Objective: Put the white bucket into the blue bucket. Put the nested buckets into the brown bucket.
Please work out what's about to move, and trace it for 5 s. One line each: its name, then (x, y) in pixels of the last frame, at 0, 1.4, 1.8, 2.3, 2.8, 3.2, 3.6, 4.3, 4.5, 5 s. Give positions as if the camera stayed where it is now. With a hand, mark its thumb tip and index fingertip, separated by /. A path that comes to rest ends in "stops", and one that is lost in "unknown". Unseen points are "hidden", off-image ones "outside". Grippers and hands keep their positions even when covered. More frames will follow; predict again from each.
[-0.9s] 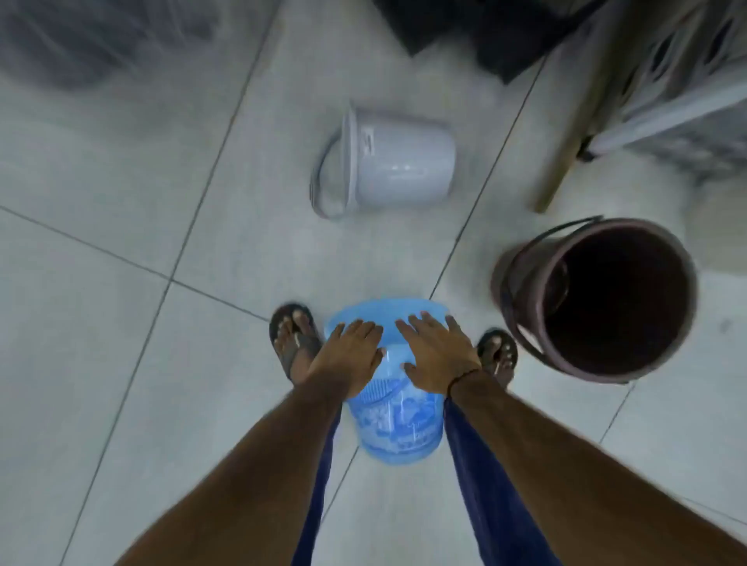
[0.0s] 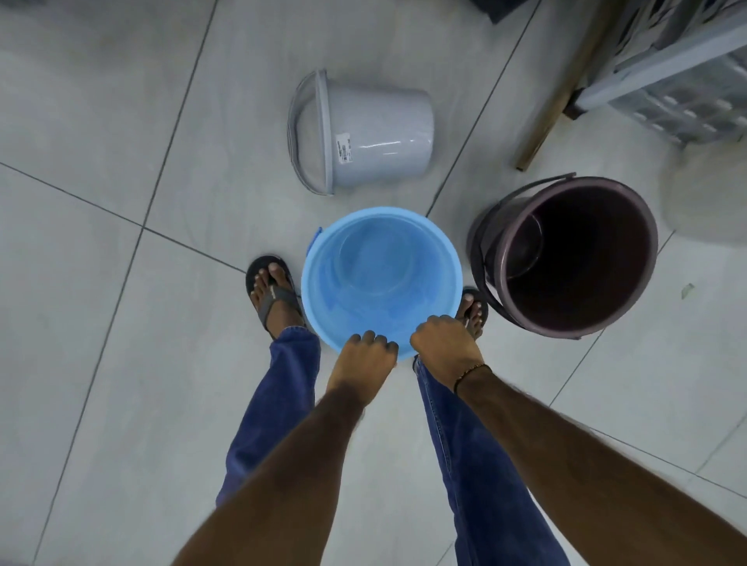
small white bucket: (371, 133) (295, 101) (297, 132) (331, 72) (404, 311) (386, 302) (387, 300) outside outside (601, 280)
blue bucket: (382, 282) (384, 292) (384, 292) (384, 292) (384, 292) (384, 292) (388, 291) outside (731, 307) (590, 273)
left hand: (375, 370)/(376, 365) (296, 174)/(301, 175) (295, 195)/(290, 192) (299, 230)/(302, 234) (376, 402)/(379, 394) (344, 299)/(322, 268) (341, 272)/(318, 248) outside/(705, 235) (732, 269)/(681, 231) (566, 256)/(530, 234)
right hand: (438, 344)/(429, 350) (348, 144)/(341, 156) (365, 162)/(357, 174) (493, 176)/(466, 204) (492, 384)/(489, 387) (436, 320)/(447, 294) (444, 305)/(458, 295) outside outside (660, 282)/(679, 265)

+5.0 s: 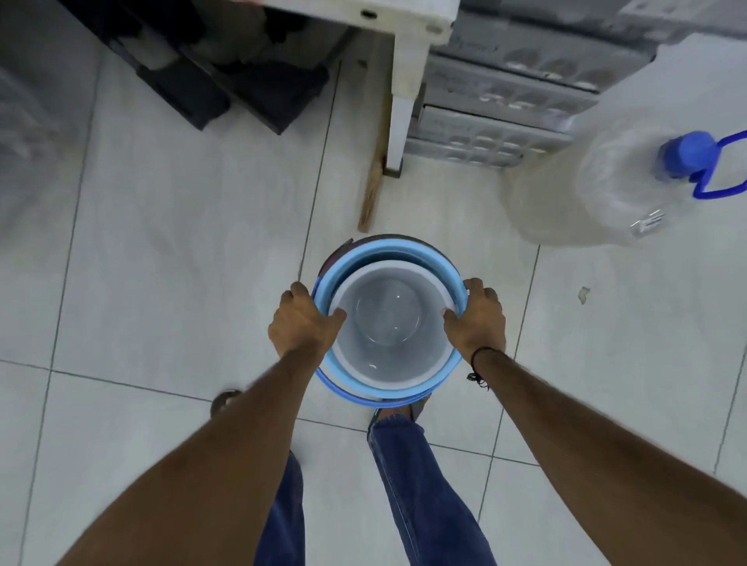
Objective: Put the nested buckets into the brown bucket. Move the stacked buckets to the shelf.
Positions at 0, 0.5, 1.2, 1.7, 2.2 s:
dark brown bucket: (385, 310) (253, 336) hidden hidden hidden
left hand: (346, 312)/(307, 301) (340, 309)/(311, 285) unknown
right hand: (449, 311)/(464, 289) (438, 306)/(450, 300) unknown

